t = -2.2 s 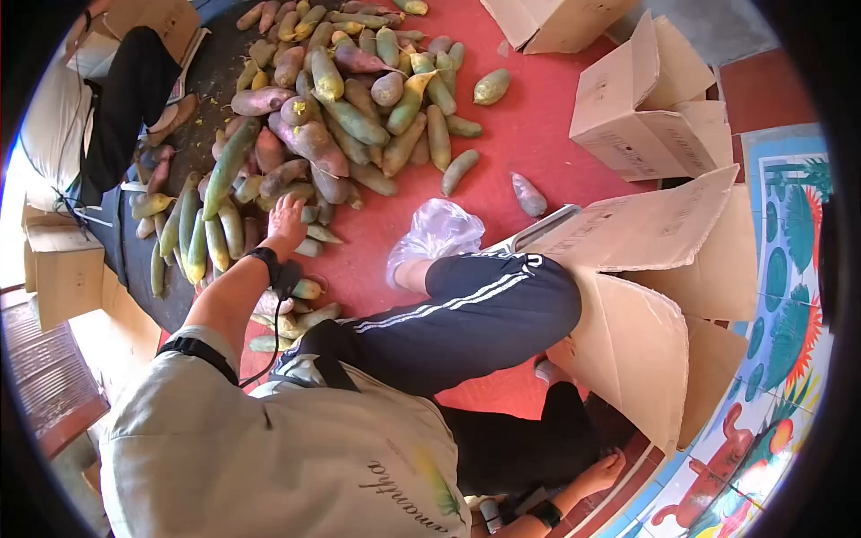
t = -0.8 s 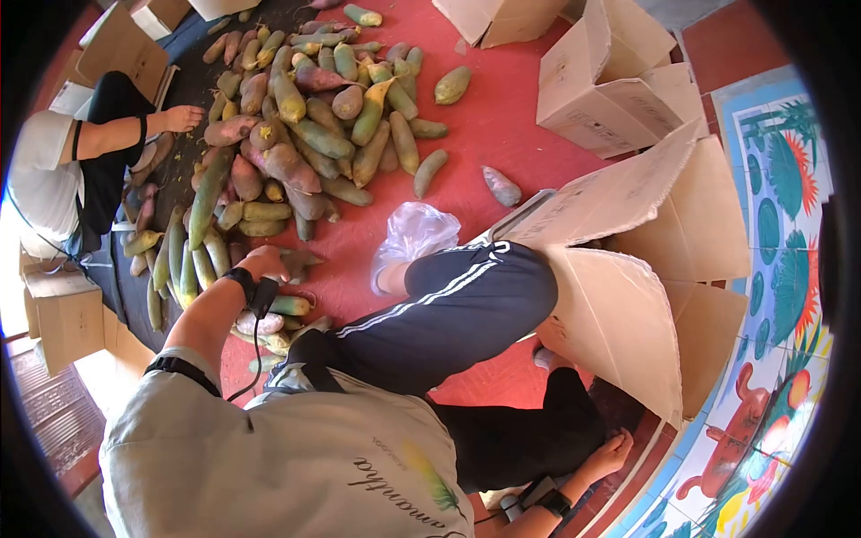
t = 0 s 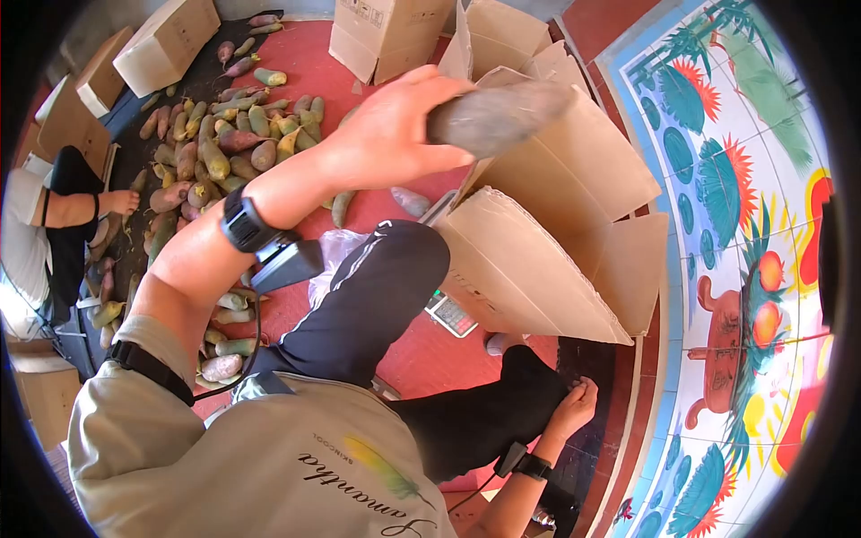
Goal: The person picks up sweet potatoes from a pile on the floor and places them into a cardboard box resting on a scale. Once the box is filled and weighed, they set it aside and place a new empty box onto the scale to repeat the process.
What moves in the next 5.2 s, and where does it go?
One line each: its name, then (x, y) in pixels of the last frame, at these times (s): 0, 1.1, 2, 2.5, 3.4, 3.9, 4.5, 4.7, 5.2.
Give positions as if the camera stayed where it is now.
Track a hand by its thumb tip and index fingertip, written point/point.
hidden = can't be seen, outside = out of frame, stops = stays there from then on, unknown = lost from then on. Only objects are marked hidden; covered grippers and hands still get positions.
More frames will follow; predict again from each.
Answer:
purple sweet potato: (222, 367) (222, 367) hidden hidden (269, 284) (297, 203) (561, 200) (554, 233) hidden
left hand: (458, 153)/(472, 90) (271, 248)/(273, 245) (243, 358)/(237, 349) (231, 357)/(229, 346) (260, 288)/(254, 281) (266, 193)/(269, 188) (532, 158)/(544, 134) (532, 209)/(550, 194) (347, 188)/(365, 174)

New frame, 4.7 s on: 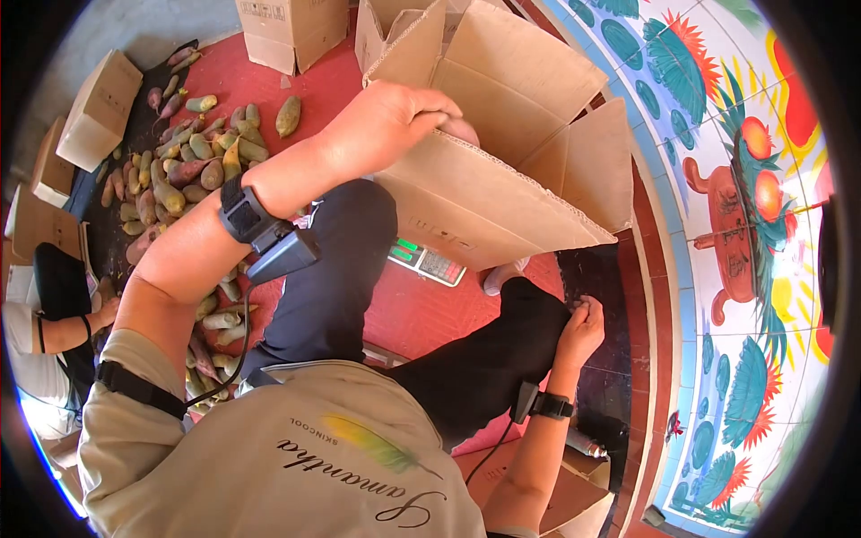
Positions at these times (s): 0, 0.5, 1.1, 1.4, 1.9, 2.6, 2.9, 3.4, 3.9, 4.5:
green sweet potato with a yellow end: (231, 335) (231, 335) (231, 335) (231, 335) (231, 337) (223, 308) (219, 292) (229, 130) (449, 96) hidden
left hand: (438, 120)/(456, 99) (263, 171)/(274, 152) (231, 320)/(229, 321) (251, 353)/(254, 350) (265, 375)/(274, 360) (253, 358)/(253, 351) (248, 297)/(240, 283) (201, 131)/(198, 114) (443, 92)/(444, 50) (421, 123)/(437, 102)

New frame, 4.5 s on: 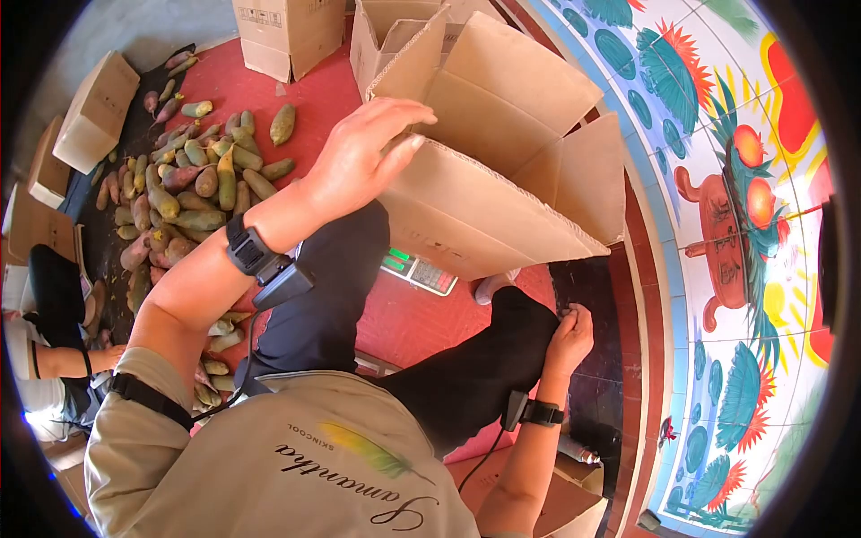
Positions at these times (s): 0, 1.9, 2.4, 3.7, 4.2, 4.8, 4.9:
long pale green sweet potato: (169, 350) (169, 350) (169, 350) (216, 209) (398, 81) hidden hidden
left hand: (413, 138)/(429, 117) (226, 366)/(226, 361) (178, 361)/(165, 346) (198, 241)/(208, 228) (345, 84)/(360, 74) (295, 135)/(306, 123) (285, 156)/(294, 147)

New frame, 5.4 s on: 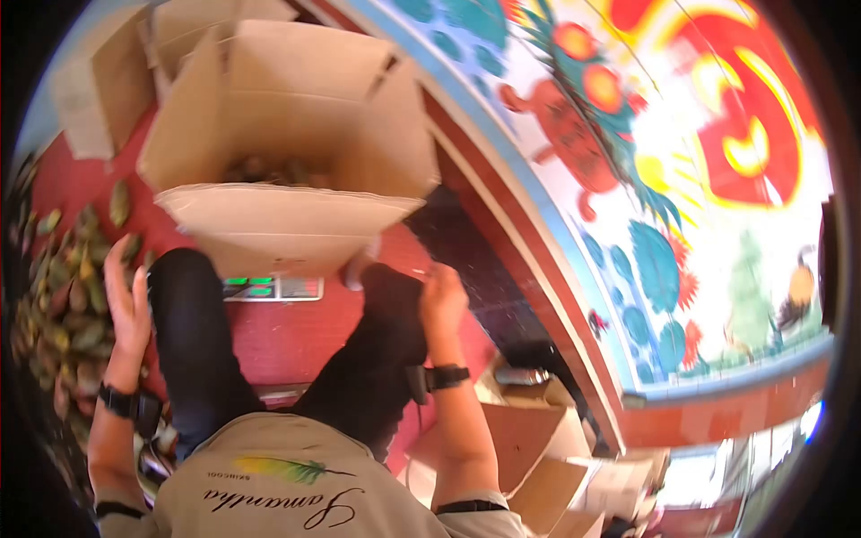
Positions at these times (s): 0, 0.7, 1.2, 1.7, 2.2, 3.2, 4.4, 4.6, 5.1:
left hand: (136, 270)/(125, 238) (188, 284)/(176, 247) (184, 275)/(176, 239) (184, 249)/(164, 213) (189, 258)/(166, 220) (192, 262)/(166, 224) (159, 239)/(136, 200) (158, 239)/(135, 202) (167, 240)/(147, 207)
right hand: (435, 274)/(433, 269) (475, 385)/(475, 388) (464, 428)/(463, 430) (495, 394)/(509, 391) (554, 357)/(582, 355) (507, 329)/(524, 323) (490, 408)/(496, 404) (488, 411)/(495, 406) (474, 421)/(482, 412)

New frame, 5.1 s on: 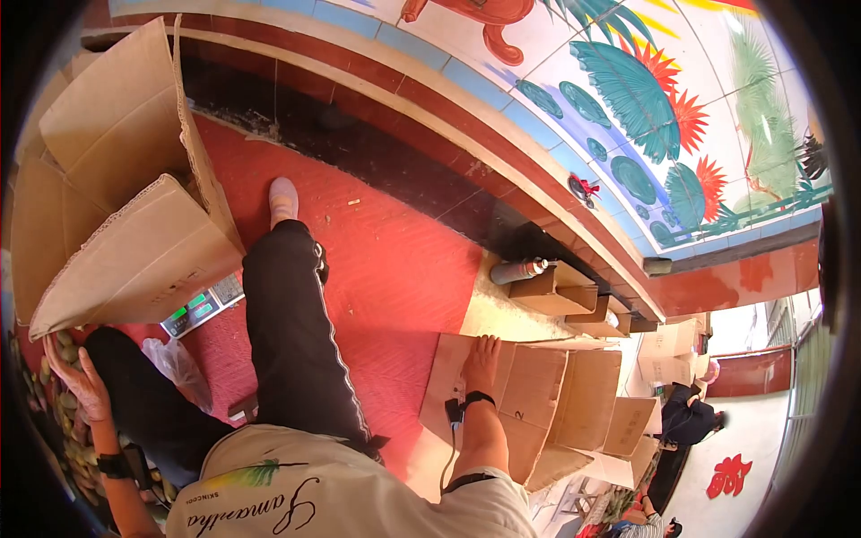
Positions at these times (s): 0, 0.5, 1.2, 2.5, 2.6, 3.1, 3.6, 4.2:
open empty cardboard box: (527, 406) (527, 427) (524, 466) (527, 470) (526, 471) (531, 499) hidden hidden
right hand: (474, 350)/(481, 336) (466, 397)/(469, 384) (469, 476)/(473, 469) (453, 471)/(456, 467) (451, 470)/(454, 467) (364, 315)/(368, 310) (120, 419)/(123, 406) (127, 359)/(130, 343)

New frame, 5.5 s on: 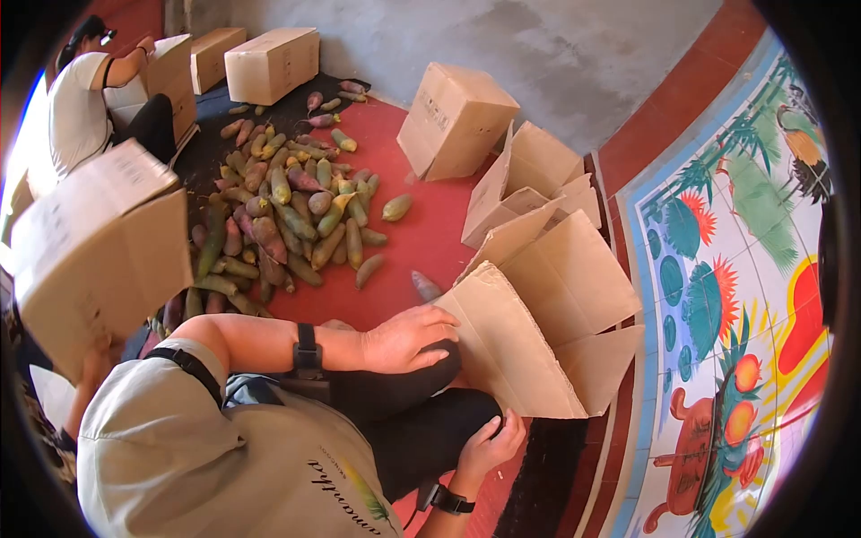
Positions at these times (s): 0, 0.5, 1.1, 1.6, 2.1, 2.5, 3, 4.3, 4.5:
left hand: (441, 356)/(452, 340) (414, 331)/(419, 324) (394, 315)/(396, 310) (387, 309)/(388, 304) (389, 299)/(390, 294) (391, 296)/(395, 290) (340, 298)/(342, 289) (286, 314)/(290, 311) (336, 287)/(339, 283)

